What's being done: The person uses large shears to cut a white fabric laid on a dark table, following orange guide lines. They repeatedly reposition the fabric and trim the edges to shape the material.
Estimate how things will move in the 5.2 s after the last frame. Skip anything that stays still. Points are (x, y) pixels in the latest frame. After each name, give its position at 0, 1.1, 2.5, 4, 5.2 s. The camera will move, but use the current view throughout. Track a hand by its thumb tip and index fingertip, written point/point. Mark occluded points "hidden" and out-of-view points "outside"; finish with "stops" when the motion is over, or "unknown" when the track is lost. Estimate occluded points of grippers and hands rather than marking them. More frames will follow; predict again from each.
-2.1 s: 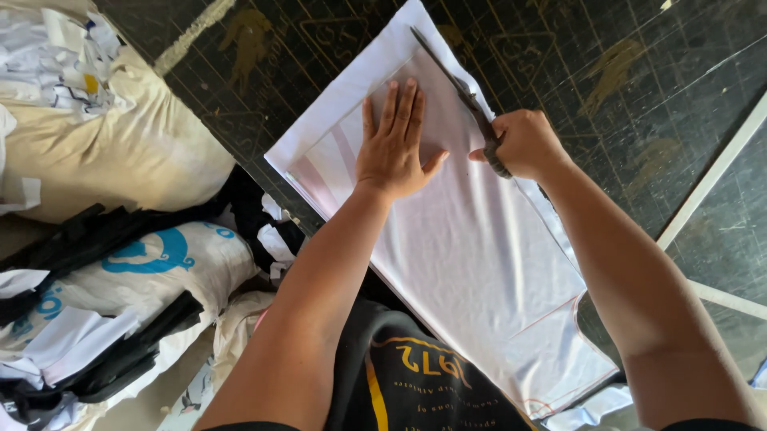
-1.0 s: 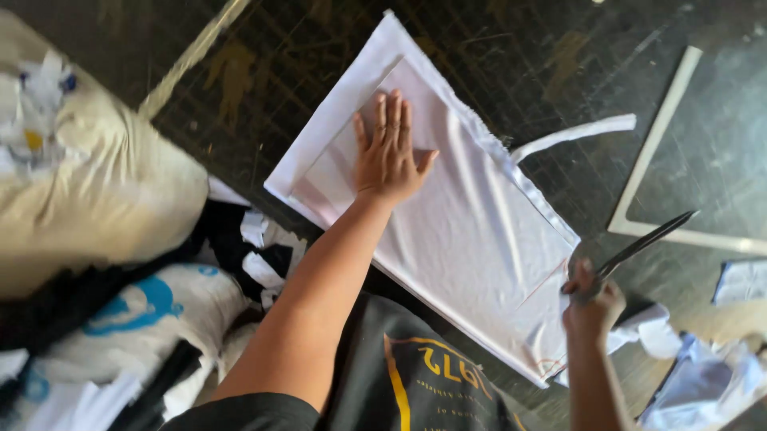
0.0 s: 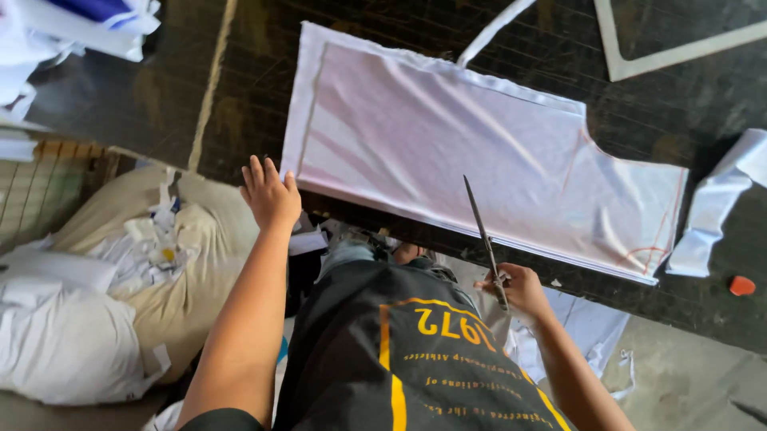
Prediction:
large dark shears: (489, 249) (296, 224) (291, 214) (295, 136) (312, 95)
left hand: (291, 175)/(267, 162) (285, 160)/(283, 188) (291, 173)/(290, 176) (289, 180)/(292, 182) (287, 170)/(287, 176)
right hand: (476, 287)/(484, 282) (280, 252)/(283, 253) (259, 236)/(273, 243) (261, 161)/(270, 177) (282, 120)/(295, 131)

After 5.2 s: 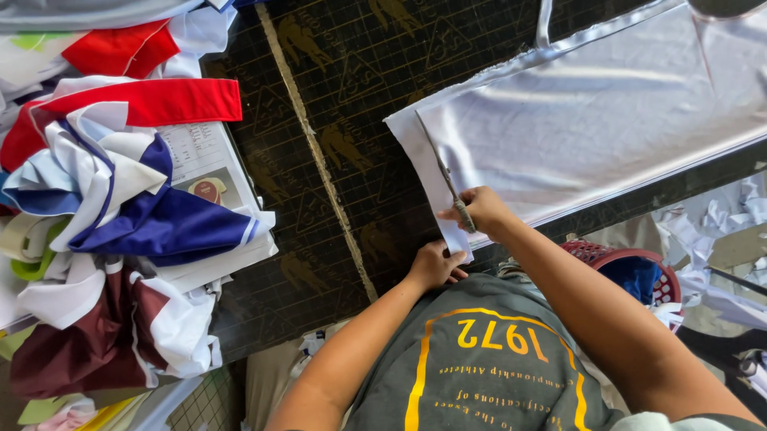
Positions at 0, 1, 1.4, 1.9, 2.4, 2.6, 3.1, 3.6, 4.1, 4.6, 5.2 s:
large dark shears: (448, 177) (430, 131) (454, 196) (660, 228) outside outside outside outside outside outside outside
folded white and pink fabric panel: (599, 114) (599, 114) (599, 114) (599, 114) (599, 114) (599, 114) (599, 114) (599, 114) (559, 119) (605, 125) (605, 125)
narrow white fabric strip: (544, 20) (544, 20) (544, 20) (544, 20) outside outside hidden hidden hidden hidden hidden
wide white fabric strip: (427, 180) (432, 185) (428, 197) (459, 131) (560, 33) (548, 33) hidden hidden hidden hidden hidden
left hand: (468, 251)/(462, 255) (472, 255)/(461, 260) (451, 266)/(443, 263) (458, 129)/(461, 112) (569, 41)/(548, 33) (545, 48)/(537, 35) outside (532, 167)/(505, 170) (479, 221)/(461, 239) (630, 89)/(617, 75) (554, 71)/(510, 92)
right hand: (440, 217)/(455, 217) (422, 166)/(439, 171) (455, 232)/(466, 227) (639, 264)/(648, 273) outside outside outside outside outside outside outside

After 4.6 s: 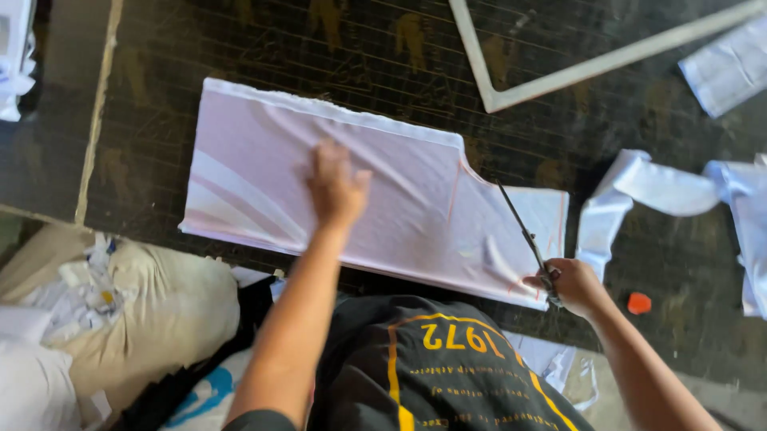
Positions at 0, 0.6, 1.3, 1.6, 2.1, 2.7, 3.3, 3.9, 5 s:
large dark shears: (531, 242) (556, 173) (512, 161) (501, 158) (497, 158) (491, 154) (480, 150) (461, 146) (427, 134)
left hand: (365, 173)/(346, 149) (331, 123)/(280, 112) (402, 154)/(371, 133) (400, 153)/(371, 132) (401, 155)/(370, 132) (404, 156)/(371, 131) (402, 155)/(371, 132) (402, 156)/(369, 133) (404, 158)/(367, 138)
right hand: (536, 275)/(535, 279) (567, 211)/(592, 208) (540, 189)/(544, 177) (527, 188)/(533, 173) (524, 190)/(537, 172) (512, 185)/(533, 164) (507, 176)/(513, 166) (487, 176)/(499, 163) (450, 165)/(465, 152)

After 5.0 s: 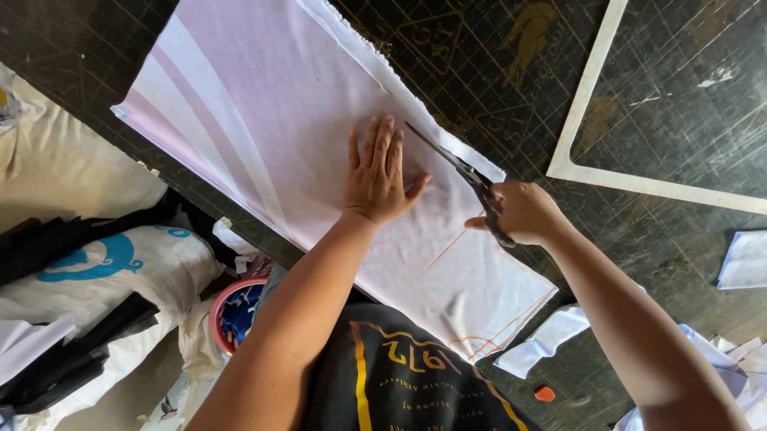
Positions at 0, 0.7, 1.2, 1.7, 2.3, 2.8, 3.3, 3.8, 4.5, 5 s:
large dark shears: (467, 172) (449, 151) (433, 136) (423, 124) (406, 115) (417, 113) (404, 112) (403, 104) (368, 78) (361, 72)
left hand: (426, 176)/(399, 131) (425, 176)/(399, 135) (426, 176)/(399, 140) (423, 176)/(399, 147) (415, 174)/(395, 166) (385, 172)/(363, 154) (268, 32)/outside (276, 39)/outside (278, 41)/outside (282, 42)/outside
right hand: (471, 225)/(494, 216) (449, 207)/(478, 192) (450, 191)/(470, 183) (441, 170)/(458, 169) (438, 157)/(439, 158) (424, 169)/(444, 157) (402, 172)/(436, 161) (407, 160)/(432, 154) (373, 132)/(403, 126) (370, 114)/(389, 116)

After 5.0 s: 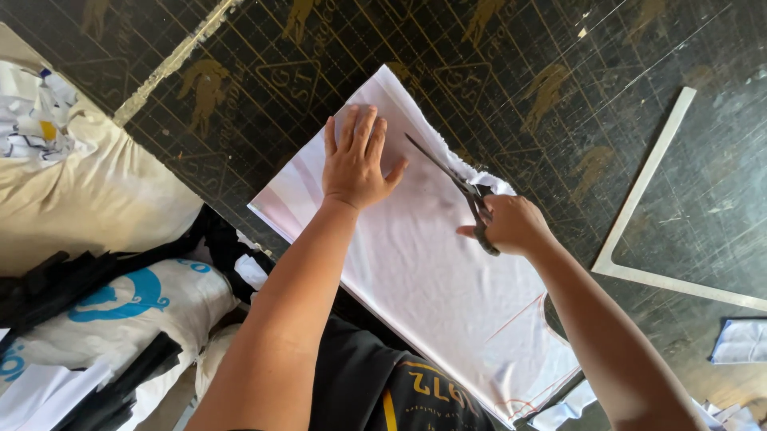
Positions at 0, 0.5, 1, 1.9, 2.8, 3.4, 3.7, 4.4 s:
large dark shears: (465, 188) (454, 174) (446, 162) (514, 198) (498, 270) (518, 233) (475, 202) (464, 190)
long frayed white fabric strip: hidden hidden hidden (460, 146) (484, 144) stops
left hand: (403, 160)/(382, 120) (403, 160)/(381, 120) (403, 162)/(378, 117) (402, 159)/(378, 118) (366, 101)/(367, 107) (389, 170)/(382, 143) (395, 168)/(382, 130) (394, 168)/(382, 130)
right hand: (471, 223)/(485, 225) (451, 221)/(476, 213) (444, 210)/(471, 201) (501, 236)/(520, 239) (484, 317)/(500, 320) (524, 279)/(543, 270) (477, 249)/(504, 237) (466, 234)/(479, 228)

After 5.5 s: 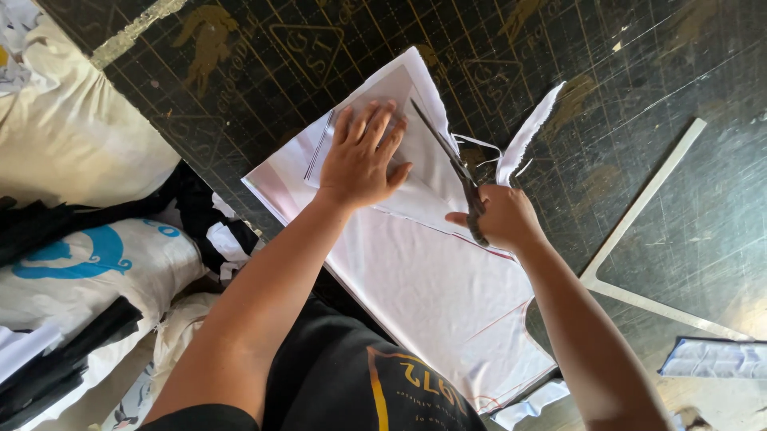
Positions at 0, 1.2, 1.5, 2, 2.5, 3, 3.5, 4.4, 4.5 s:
large dark shears: (460, 170) (436, 122) (437, 117) (436, 111) (508, 361) (425, 422) outside outside outside
folded white and pink fabric panel: (413, 245) (413, 245) (413, 245) (413, 245) (428, 265) (422, 256) stops
long frayed white fabric strip: (515, 150) (515, 150) (515, 150) (515, 150) (515, 150) (559, 265) (272, 97) (339, 388) (339, 388)
short white fabric strip: hidden hidden hidden (450, 80) (450, 80) (518, 143) outside hidden hidden
left hand: (409, 163)/(405, 121) (407, 162)/(405, 121) (407, 163)/(404, 120) (408, 163)/(404, 122) (460, 135)/(432, 119) (514, 189)/(515, 187) (189, 93)/(172, 47) (457, 412)/(482, 404) (458, 426)/(484, 398)
right hand: (449, 217)/(478, 216) (450, 170)/(458, 174) (446, 171)/(459, 173) (429, 170)/(455, 167) (472, 381)/(476, 394) outside outside outside outside

